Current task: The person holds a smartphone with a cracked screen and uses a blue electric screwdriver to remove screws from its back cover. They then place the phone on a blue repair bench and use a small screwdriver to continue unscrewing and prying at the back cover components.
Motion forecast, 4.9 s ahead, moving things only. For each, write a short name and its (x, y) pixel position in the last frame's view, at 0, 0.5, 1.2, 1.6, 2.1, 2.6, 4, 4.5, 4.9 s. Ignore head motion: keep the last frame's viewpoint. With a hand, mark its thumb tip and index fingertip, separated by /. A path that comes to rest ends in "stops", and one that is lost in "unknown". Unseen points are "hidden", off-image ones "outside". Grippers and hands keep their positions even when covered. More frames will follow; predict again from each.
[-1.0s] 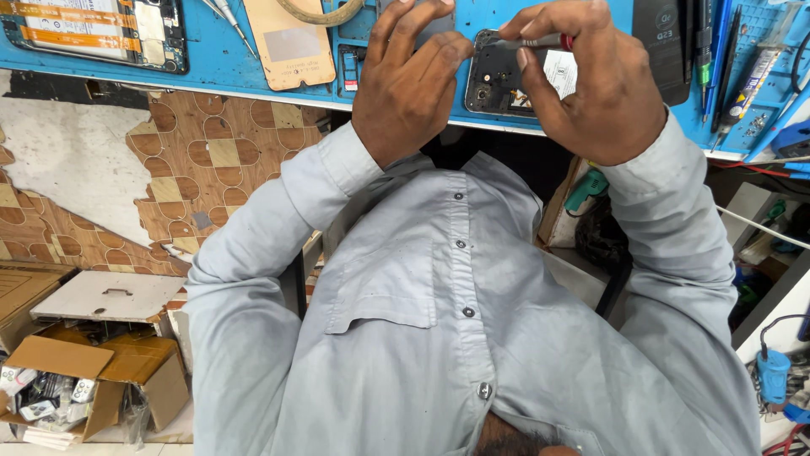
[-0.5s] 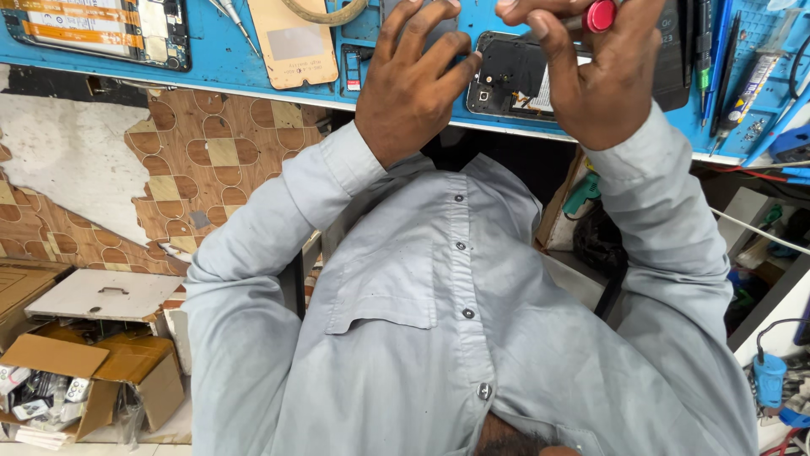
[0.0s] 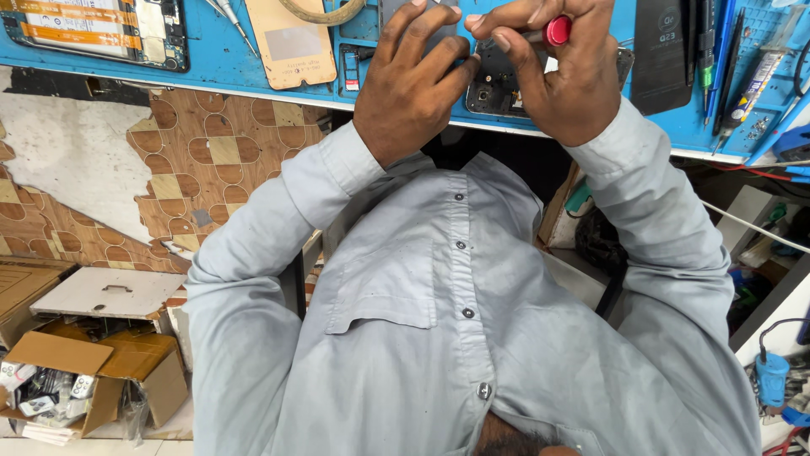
small precision screwdriver with red cap: (534, 35) (534, 35) (530, 41) (527, 44) (542, 41) (538, 72) hidden (505, 98) (506, 98)
left hand: (456, 75)/(465, 63) (456, 72)/(465, 60) (457, 73)/(464, 62) (454, 70)/(463, 61) (471, 54)/(469, 37) unknown
right hand: (509, 26)/(543, 18) (508, 27)/(543, 22) (507, 47)/(531, 25) (515, 49)/(528, 31) (532, 47)/(570, 27) (515, 77)/(549, 43) (490, 99)/(506, 89) (501, 89)/(510, 78) (498, 89)/(515, 77)

